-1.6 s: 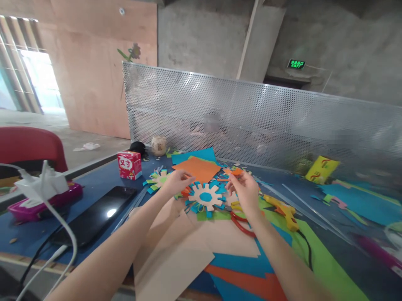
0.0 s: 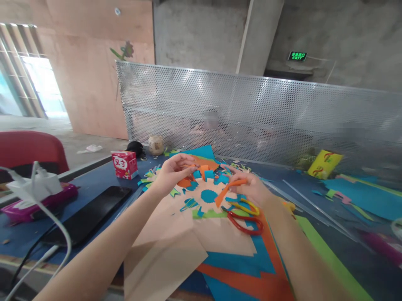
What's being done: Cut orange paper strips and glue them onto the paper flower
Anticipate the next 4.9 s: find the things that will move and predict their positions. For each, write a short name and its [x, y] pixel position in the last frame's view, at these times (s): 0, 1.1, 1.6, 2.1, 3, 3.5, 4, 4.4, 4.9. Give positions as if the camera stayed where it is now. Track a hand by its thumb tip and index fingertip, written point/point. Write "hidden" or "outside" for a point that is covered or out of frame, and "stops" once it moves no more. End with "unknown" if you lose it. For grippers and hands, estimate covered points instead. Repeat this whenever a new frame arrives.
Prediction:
paper flower with blue and orange petals: [209, 196] [203, 196] [201, 181] [202, 180] [205, 176] [210, 186] [212, 190] stops
orange paper strip: [229, 187] [219, 190] [268, 154] [267, 195] [249, 209] [260, 197] [254, 164] [254, 167] [250, 166]
left hand: [196, 167]/[194, 161] [189, 162]/[196, 154] [192, 176]/[194, 171] unknown
right hand: [229, 188]/[230, 186] [220, 191]/[223, 192] [261, 156]/[267, 159] [253, 200]/[245, 177] [251, 216]/[245, 198] [244, 191]/[243, 183] [239, 186]/[239, 181] [238, 181]/[239, 180] [235, 183]/[232, 175]

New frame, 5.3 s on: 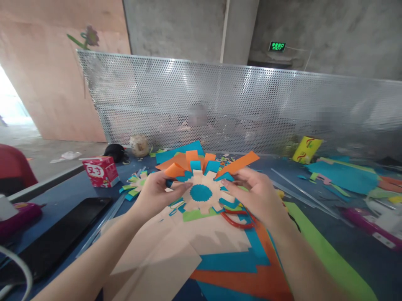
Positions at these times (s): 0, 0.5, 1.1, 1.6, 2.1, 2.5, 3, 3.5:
paper flower with blue and orange petals: [200, 192] [193, 180] [192, 185] [200, 197] [201, 198] [198, 195] [197, 194] [200, 190]
orange paper strip: [238, 165] [250, 211] [238, 223] [247, 164] [233, 163] [228, 161] stops
right hand: [224, 181]/[219, 176] [233, 193]/[223, 192] [223, 208]/[217, 198] [221, 183]/[226, 187] [214, 182]/[215, 176] [219, 176]/[217, 171] [218, 178]/[219, 177] [219, 178]/[220, 178]

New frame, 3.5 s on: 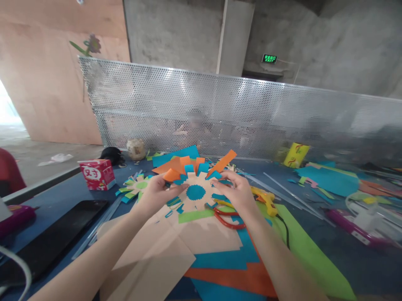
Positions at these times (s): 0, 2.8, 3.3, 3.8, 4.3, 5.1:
paper flower with blue and orange petals: [195, 191] [178, 165] [172, 166] [177, 172] stops
orange paper strip: [222, 163] [202, 178] [194, 182] [194, 191] [197, 193] [197, 190]
yellow hot glue gun: [266, 199] [258, 193] [250, 154] [226, 169] [219, 172] [224, 168]
left hand: [187, 185]/[186, 183] [175, 173]/[171, 172] [166, 170]/[161, 170] [172, 174]/[168, 173] stops
right hand: [213, 181]/[214, 180] [250, 194]/[259, 199] [238, 168]/[252, 161] [222, 183]/[233, 172] [219, 184]/[226, 176] [225, 180]/[230, 172]

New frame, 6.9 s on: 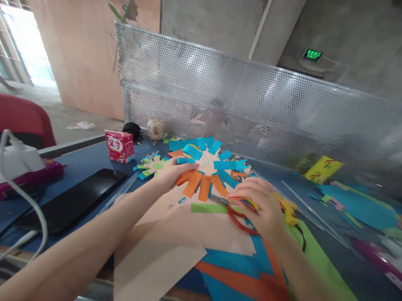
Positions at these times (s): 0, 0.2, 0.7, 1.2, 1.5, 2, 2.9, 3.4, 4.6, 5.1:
paper flower with blue and orange petals: [207, 165] [211, 168] [211, 168] [212, 167] [211, 167] [212, 168] [212, 169] [226, 195] [223, 197] [225, 194]
orange paper strip: [219, 186] [222, 190] [224, 189] [222, 189] [223, 188] [222, 189] [225, 187] [216, 195] [201, 170] [201, 170]
left hand: [200, 165]/[195, 162] [202, 169]/[198, 167] [203, 168]/[195, 168] [203, 168]/[194, 169] [202, 168]/[194, 168] [203, 168]/[195, 168] [203, 168]/[197, 170] [207, 186]/[211, 187] [207, 178]/[209, 167] [208, 178]/[210, 171]
right hand: [235, 197]/[231, 198] [232, 195]/[236, 180] [234, 200]/[229, 195] [234, 206]/[224, 199] [234, 205]/[225, 199] [232, 206]/[224, 199] [231, 202]/[232, 191] [234, 187]/[254, 160] [230, 199]/[236, 204] [234, 196]/[237, 202]

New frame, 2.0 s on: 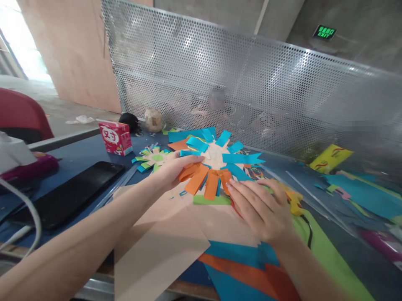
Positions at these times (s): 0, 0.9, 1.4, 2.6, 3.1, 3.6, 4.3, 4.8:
paper flower with blue and orange petals: [214, 158] [214, 159] [230, 186] [226, 188] [228, 185] [234, 184] [241, 190] [236, 184]
orange paper strip: [225, 181] [228, 178] [219, 186] [202, 160] [202, 160] [208, 170] [222, 195] [211, 154]
left hand: [204, 158]/[195, 158] [204, 158]/[197, 161] [209, 177]/[213, 178] [209, 168]/[211, 156] [210, 169]/[211, 161] [216, 193]/[233, 187] [224, 201]/[245, 193] [213, 157]/[215, 151]
right hand: [236, 198]/[227, 191] [235, 193]/[237, 182] [238, 178]/[260, 149] [234, 191]/[240, 195] [238, 187]/[241, 193] [249, 185]/[245, 192] [257, 187]/[253, 188] [243, 187]/[247, 190]

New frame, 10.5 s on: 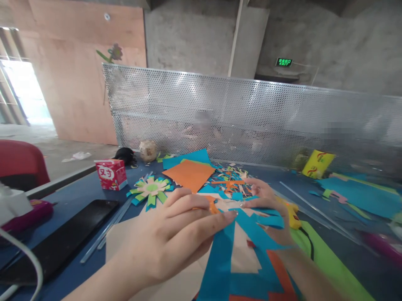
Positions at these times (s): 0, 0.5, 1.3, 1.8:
orange paper strip: [212, 205] [217, 207] [204, 217] hidden
left hand: [205, 228]/[230, 217] [208, 246]/[235, 224] [205, 255]/[203, 210] [214, 261]/[227, 242]
right hand: [245, 206]/[242, 208] [253, 203]/[246, 205] [243, 213]/[238, 212] [242, 212]/[240, 208]

